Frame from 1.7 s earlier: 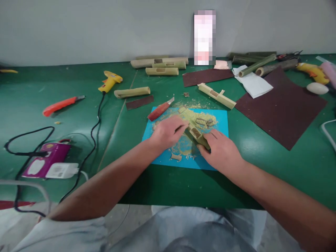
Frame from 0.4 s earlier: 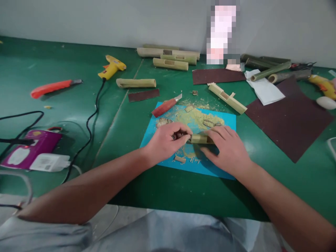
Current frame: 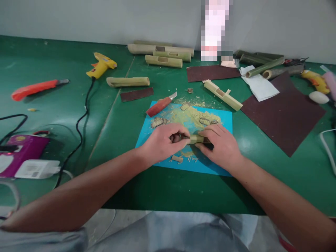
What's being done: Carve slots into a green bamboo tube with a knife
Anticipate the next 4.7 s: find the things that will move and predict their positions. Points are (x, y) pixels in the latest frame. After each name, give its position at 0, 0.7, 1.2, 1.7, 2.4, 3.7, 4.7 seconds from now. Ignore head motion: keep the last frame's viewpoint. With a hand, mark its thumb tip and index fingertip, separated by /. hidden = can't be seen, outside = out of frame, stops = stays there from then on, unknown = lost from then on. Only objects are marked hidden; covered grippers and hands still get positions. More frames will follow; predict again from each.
green bamboo tube with a slot: (201, 139) (201, 145) (199, 145) (199, 146) (200, 146) (205, 143) (211, 145)
small folded piece of dark sandpaper: (178, 137) hidden hidden hidden hidden hidden (193, 145)
left hand: (188, 139)/(189, 139) (190, 148)/(192, 152) (189, 149)/(186, 154) (191, 146)/(186, 154) (193, 150)/(186, 157) (199, 146)/(193, 153) (204, 145)/(204, 146)
right hand: (197, 143)/(199, 136) (198, 147)/(199, 142) (198, 148)/(199, 144) (198, 148)/(200, 146) (199, 148)/(200, 147) (201, 147)/(197, 127) (208, 150)/(209, 143)

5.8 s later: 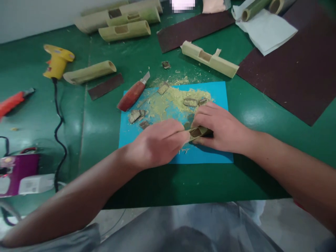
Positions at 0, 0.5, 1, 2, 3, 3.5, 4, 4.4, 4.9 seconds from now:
green bamboo tube with a slot: (197, 132) (196, 134) (200, 130) (166, 114) (170, 117) (167, 120) (166, 122) (168, 121) (167, 120)
small folded piece of dark sandpaper: hidden hidden (166, 139) (156, 120) (159, 118) (160, 117) (159, 120) (158, 116) (159, 120)
left hand: (185, 140)/(182, 147) (180, 138)/(184, 139) (176, 135)/(182, 134) (173, 122)/(168, 122) (177, 121)/(171, 122) (179, 120)/(169, 124) (177, 121)/(168, 126) (176, 120)/(166, 125) (178, 123)/(168, 126)
right hand: (192, 140)/(197, 134) (192, 140)/(197, 134) (208, 134)/(209, 125) (156, 115)/(149, 102) (160, 108)/(144, 94) (156, 113)/(138, 100) (156, 117)/(138, 106) stops

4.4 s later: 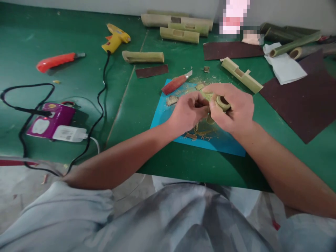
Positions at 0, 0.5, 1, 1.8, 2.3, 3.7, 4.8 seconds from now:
green bamboo tube with a slot: (218, 107) (219, 105) (220, 105) (236, 110) (229, 120) (220, 119) (224, 119)
small folded piece of dark sandpaper: (201, 104) (201, 107) (200, 108) (199, 103) (197, 110) (211, 110) (216, 111)
left hand: (213, 111)/(204, 112) (214, 113)/(207, 113) (212, 116)/(206, 115) (210, 103)/(209, 99) (205, 109)/(203, 109) (217, 110)/(220, 110) (221, 112)/(225, 113)
right hand: (211, 103)/(202, 90) (212, 102)/(202, 91) (213, 102)/(203, 91) (240, 114)/(242, 94) (237, 126)/(234, 115) (219, 122)/(222, 122) (223, 121)/(226, 121)

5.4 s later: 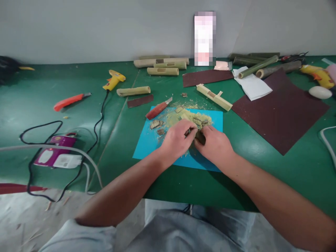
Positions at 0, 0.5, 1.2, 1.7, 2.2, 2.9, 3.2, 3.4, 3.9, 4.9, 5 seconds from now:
green bamboo tube with a slot: (199, 136) (200, 136) (200, 137) (199, 134) (193, 129) (198, 131) (198, 130) (197, 129) (193, 133) (194, 136) (195, 135)
small folded piece of dark sandpaper: (189, 131) (190, 133) (192, 134) (185, 126) (174, 115) (178, 120) (176, 120) (173, 110) (178, 96) (170, 130) (170, 131)
left hand: (195, 130)/(197, 132) (195, 130)/(197, 133) (198, 131)/(199, 133) (192, 123)/(194, 125) (180, 113)/(181, 112) (182, 118)/(184, 118) (181, 117)/(184, 117) (179, 108)/(181, 108) (185, 95)/(188, 94) (176, 130)/(180, 126) (176, 129)/(179, 128)
right hand: (197, 137)/(201, 137) (196, 137)/(201, 139) (197, 137)/(200, 138) (196, 138)/(201, 138) (196, 139)/(201, 137) (198, 137)/(202, 132) (201, 135)/(203, 131) (202, 135)/(203, 130) (203, 138)/(201, 131) (200, 139)/(200, 133) (199, 139)/(200, 134)

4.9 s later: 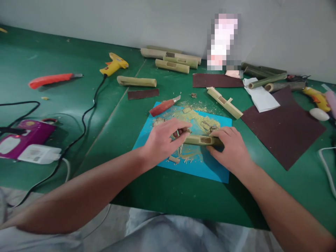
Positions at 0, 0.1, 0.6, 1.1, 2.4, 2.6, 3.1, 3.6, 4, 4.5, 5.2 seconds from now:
small folded piece of dark sandpaper: (180, 132) (180, 133) (179, 127) (184, 130) (188, 139) (186, 131) (185, 130) (186, 129) (184, 131) (186, 133) (188, 137)
left hand: (188, 133)/(191, 129) (188, 132)/(191, 131) (188, 127)/(189, 126) (192, 132)/(193, 130) (196, 133)/(196, 136) (194, 131)/(196, 130) (192, 130)/(194, 129) (191, 129)/(195, 126) (193, 130)/(195, 129) (197, 135)/(198, 136) (195, 133)/(197, 134)
right hand: (209, 145)/(209, 138) (208, 146)/(209, 140) (203, 151)/(207, 145) (203, 153)/(204, 147) stops

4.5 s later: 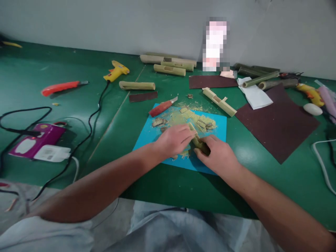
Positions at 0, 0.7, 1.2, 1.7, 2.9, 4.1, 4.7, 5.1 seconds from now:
right hand: (197, 149)/(199, 146) (197, 148)/(199, 145) (197, 148)/(199, 145) (198, 148)/(200, 145) (200, 145)/(204, 146) stops

